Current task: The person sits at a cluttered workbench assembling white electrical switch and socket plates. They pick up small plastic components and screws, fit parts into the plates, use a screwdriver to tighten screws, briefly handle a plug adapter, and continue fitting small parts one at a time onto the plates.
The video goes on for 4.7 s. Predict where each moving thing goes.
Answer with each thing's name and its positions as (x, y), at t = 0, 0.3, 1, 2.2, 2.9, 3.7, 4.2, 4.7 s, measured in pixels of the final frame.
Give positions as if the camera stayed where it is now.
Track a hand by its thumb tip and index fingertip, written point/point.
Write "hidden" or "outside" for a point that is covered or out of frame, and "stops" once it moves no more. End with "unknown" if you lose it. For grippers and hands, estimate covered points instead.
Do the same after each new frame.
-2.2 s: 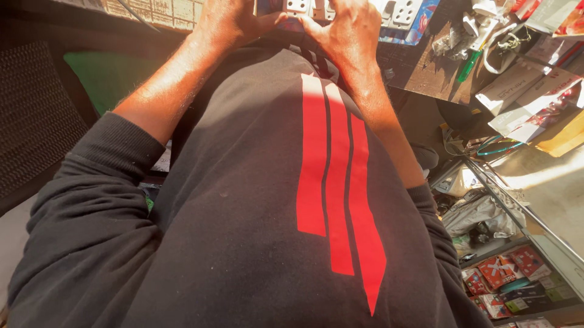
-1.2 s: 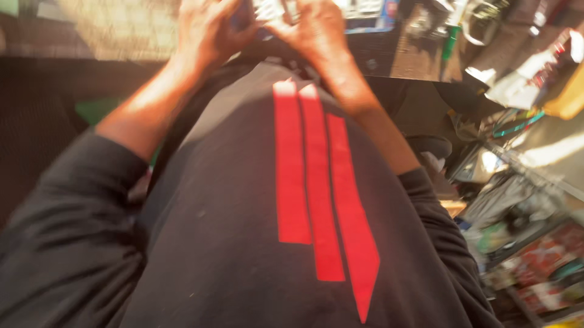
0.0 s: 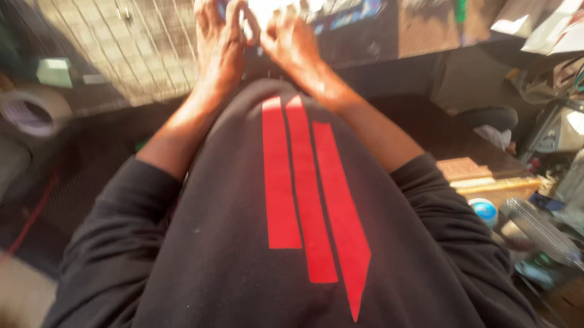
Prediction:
blue floral switchboard with white switches: (306, 7) outside outside stops
green and yellow screwdriver: (461, 11) (461, 11) (461, 11) outside (450, 3) (437, 16) (432, 11) (430, 11)
small clear screw packet: hidden hidden (416, 7) (411, 3) (428, 4) outside outside outside
left hand: (243, 41)/outside (271, 51)/outside (378, 43)/(387, 21) (411, 1)/(404, 1) (412, 5)/outside outside outside outside
right hand: (260, 34)/(270, 37) (311, 46)/(319, 57) (415, 11)/outside outside (428, 9)/outside (438, 24)/(436, 4) (425, 20)/(427, 5) (428, 13)/(416, 6)

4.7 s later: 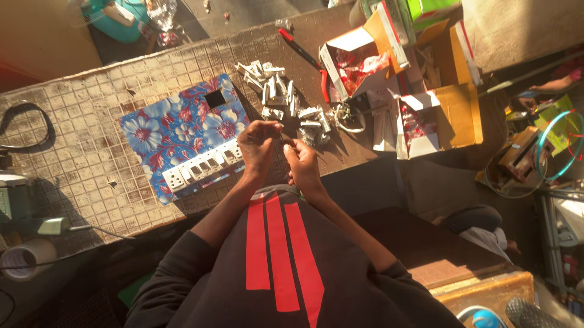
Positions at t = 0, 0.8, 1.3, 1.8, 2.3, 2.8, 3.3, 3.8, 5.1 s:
green and yellow screwdriver: (291, 146) (296, 150) (313, 146) (305, 154) (307, 154) (303, 157) (298, 161) (300, 157) (324, 149)
small clear screw packet: (281, 135) (291, 142) (291, 140) (290, 136) (292, 137) (286, 149) (286, 153) (289, 150) hidden
left hand: (272, 138)/(277, 124) (289, 143)/(289, 140) (287, 140)/(288, 134) (290, 131)/(292, 133) (288, 141)/(289, 139) (280, 146)/(277, 140) (282, 157)/(281, 149) (280, 151)/(280, 146) (305, 141)/(301, 139)
right hand: (287, 147)/(281, 144) (297, 149)/(292, 160) (298, 147)/(299, 133) (290, 144)/(291, 145) (292, 142)/(290, 140) (288, 145)/(285, 146) (284, 157)/(280, 155) (287, 152)/(287, 155) (314, 150)/(315, 146)

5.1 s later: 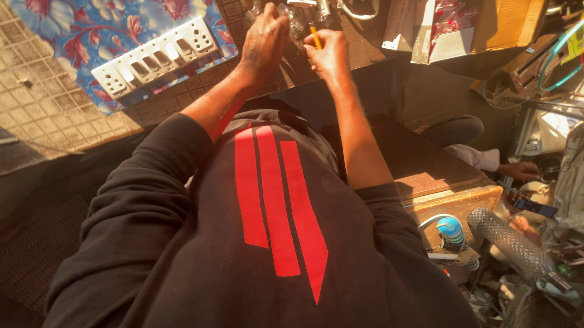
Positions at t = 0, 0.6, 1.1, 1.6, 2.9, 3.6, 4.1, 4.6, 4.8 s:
green and yellow screwdriver: (317, 40) (292, 37) hidden hidden (288, 60) (298, 59) (299, 50) (315, 21) (325, 16)
small clear screw packet: (281, 13) (267, 32) (255, 32) (262, 44) (279, 41) (262, 14) (265, 16) hidden hidden
left hand: (293, 27)/(287, 23) (264, 32)/(262, 30) (244, 23)/(249, 30) (255, 33)/(256, 30) (278, 38)/(277, 40) (261, 1)/(263, 13) (270, 17)/(274, 14) (277, 2)/(283, 2) (289, 9)/outside
right hand: (304, 41)/(305, 35) (269, 33)/(270, 27) (267, 48)/(264, 33) (268, 64)/(266, 51) (278, 55)/(277, 50) (280, 47)/(278, 45) (274, 30)/(275, 34) (297, 12)/(305, 4) outside

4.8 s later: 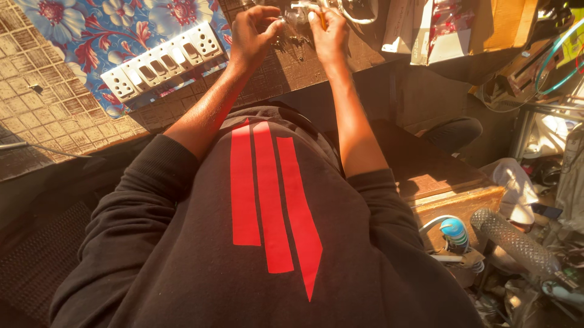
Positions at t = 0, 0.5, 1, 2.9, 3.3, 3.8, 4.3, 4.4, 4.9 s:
green and yellow screwdriver: (322, 20) hidden hidden (312, 21) (313, 32) (304, 40) (296, 47) (280, 52) (305, 53)
small clear screw packet: (294, 18) (282, 16) hidden hidden hidden hidden hidden hidden hidden
small clear screw packet: hidden hidden hidden (286, 15) (289, 20) (285, 27) (287, 37) (281, 35) (281, 29)
left hand: (286, 13)/outside (274, 2)/(278, 1) (287, 43)/(290, 40) outside (290, 13)/(293, 17) (282, 20)/(286, 22) (284, 30)/(284, 35) (283, 24)/(282, 32) (284, 15)/(285, 25)
right hand: (303, 4)/(303, 1) (294, 29)/(292, 18) (312, 22)/(311, 15) (293, 2)/(294, 5) (298, 18)/(295, 14) (294, 34)/(294, 24) (280, 41)/(281, 37) (281, 46)/(280, 38) (289, 28)/(288, 30)

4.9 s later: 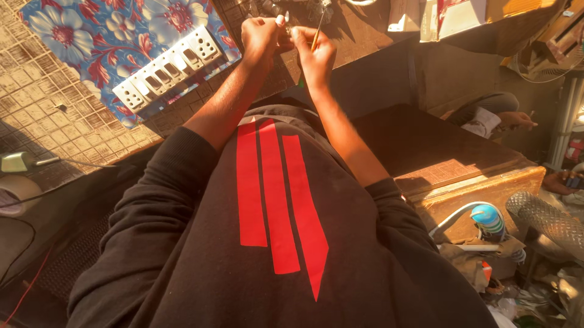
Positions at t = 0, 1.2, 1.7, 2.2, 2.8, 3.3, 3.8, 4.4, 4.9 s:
green and yellow screwdriver: (314, 44) (297, 38) outside outside stops
immersion heater with blue cap and white cord: (489, 223) (489, 223) (489, 223) (489, 223) (489, 223) (489, 223) (488, 224) (488, 225) outside
brown rag: (467, 260) (467, 260) (467, 260) (467, 260) (517, 322) hidden hidden hidden (476, 320)
left hand: (286, 7)/(289, 17) (282, 13)/(279, 2) (266, 14)/(259, 1) (273, 71)/(275, 70) (337, 157)/(337, 159) (362, 176)/(366, 183) (365, 150)/(363, 159) (355, 159)/(355, 166) (316, 164)/(322, 167)
right hand: (293, 20)/(292, 22) (288, 9)/(288, 11) outside (402, 222)/(404, 220) (465, 246)/(483, 261) (472, 231)/(503, 245) unknown

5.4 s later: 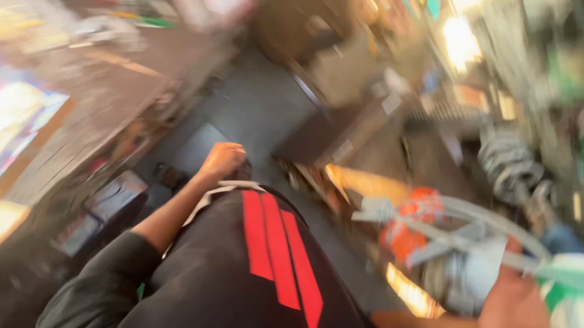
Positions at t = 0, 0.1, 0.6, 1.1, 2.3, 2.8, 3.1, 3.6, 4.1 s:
immersion heater with blue cap and white cord: (552, 269) (508, 200) outside outside hidden hidden hidden hidden hidden
left hand: (237, 159)/(236, 162) (236, 153)/(235, 156) (115, 166)/(117, 166) outside outside outside outside (55, 78)/(54, 78) (62, 43)/(73, 48)
right hand: (544, 311)/(554, 270) (514, 235)/(507, 200) (242, 4)/outside outside outside (106, 43)/(107, 42) (96, 16)/outside (69, 46)/(74, 47) (131, 13)/(133, 3)

